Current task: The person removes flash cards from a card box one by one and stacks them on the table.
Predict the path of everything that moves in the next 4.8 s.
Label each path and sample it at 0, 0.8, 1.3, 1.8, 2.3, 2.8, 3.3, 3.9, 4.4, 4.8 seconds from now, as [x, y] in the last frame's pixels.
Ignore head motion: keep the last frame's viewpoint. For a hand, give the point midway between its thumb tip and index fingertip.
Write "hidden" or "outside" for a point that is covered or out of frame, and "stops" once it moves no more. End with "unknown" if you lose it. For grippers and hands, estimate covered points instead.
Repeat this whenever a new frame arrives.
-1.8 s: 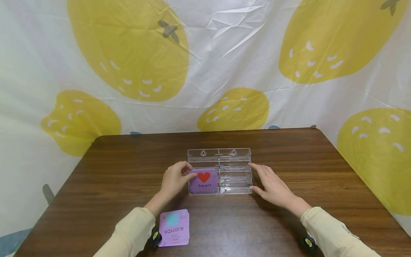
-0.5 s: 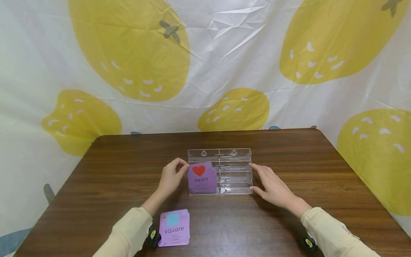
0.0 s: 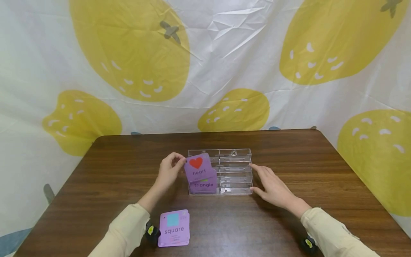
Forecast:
purple heart flash card: [198, 168] [191, 179] [182, 197] [179, 206] [174, 218] [173, 229] stops
left hand: [189, 158] [182, 167] [174, 182] [171, 189] [167, 199] [169, 207] [167, 209] [166, 207] [167, 199] [175, 191]

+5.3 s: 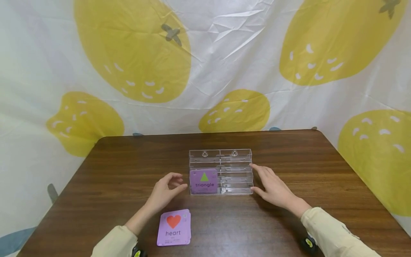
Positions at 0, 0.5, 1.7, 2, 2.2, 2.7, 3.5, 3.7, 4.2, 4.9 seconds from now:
purple triangle flash card: [204, 181] [204, 181] [205, 182] [204, 181] [204, 181] [203, 179] [203, 177] [203, 176] stops
left hand: [188, 178] [194, 173] [197, 172] [198, 171] [198, 170] [197, 167] [195, 165] [195, 164] [194, 163] [192, 161]

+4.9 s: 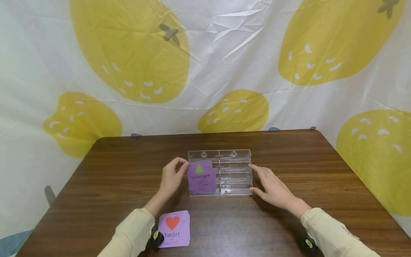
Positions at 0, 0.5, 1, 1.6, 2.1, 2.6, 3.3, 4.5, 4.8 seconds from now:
purple triangle flash card: [201, 173] [201, 167] [200, 165] [192, 171] [184, 180] [176, 201] [173, 224] [174, 230] [173, 229]
left hand: [191, 162] [192, 157] [189, 155] [181, 160] [174, 168] [168, 185] [167, 204] [170, 210] [169, 209]

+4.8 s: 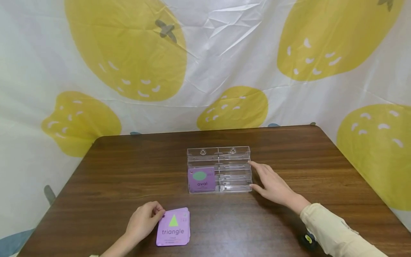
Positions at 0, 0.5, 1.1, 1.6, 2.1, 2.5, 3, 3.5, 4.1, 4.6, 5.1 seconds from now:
purple oval flash card: [202, 180] [202, 180] [202, 180] [202, 180] [202, 180] [202, 180] [202, 180] [201, 179] [201, 177] [201, 173] [200, 167]
left hand: [169, 207] [169, 202] [178, 184] [183, 176] [191, 172] [195, 170] [196, 170] [195, 169] [193, 166] [193, 162] [191, 157]

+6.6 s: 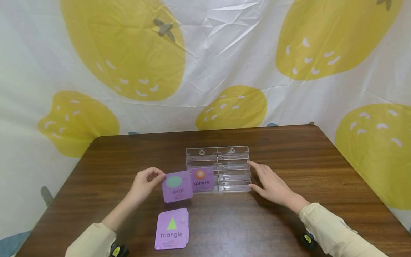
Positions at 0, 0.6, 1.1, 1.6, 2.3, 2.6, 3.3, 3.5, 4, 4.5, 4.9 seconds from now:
purple oval flash card: [177, 186] [168, 202] [169, 220] [170, 230] stops
left hand: [169, 174] [161, 187] [164, 200] [168, 209] [169, 210] [168, 209] [167, 206] [169, 205] [177, 194] [186, 181] [191, 173]

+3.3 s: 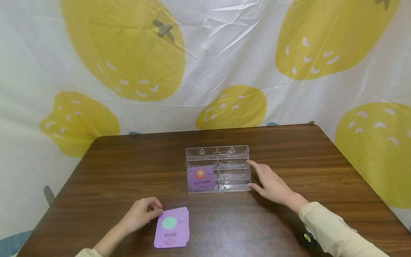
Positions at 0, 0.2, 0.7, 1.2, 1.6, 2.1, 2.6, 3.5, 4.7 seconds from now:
left hand: [168, 205] [169, 204] [178, 194] [186, 180] [192, 172] [195, 169] stops

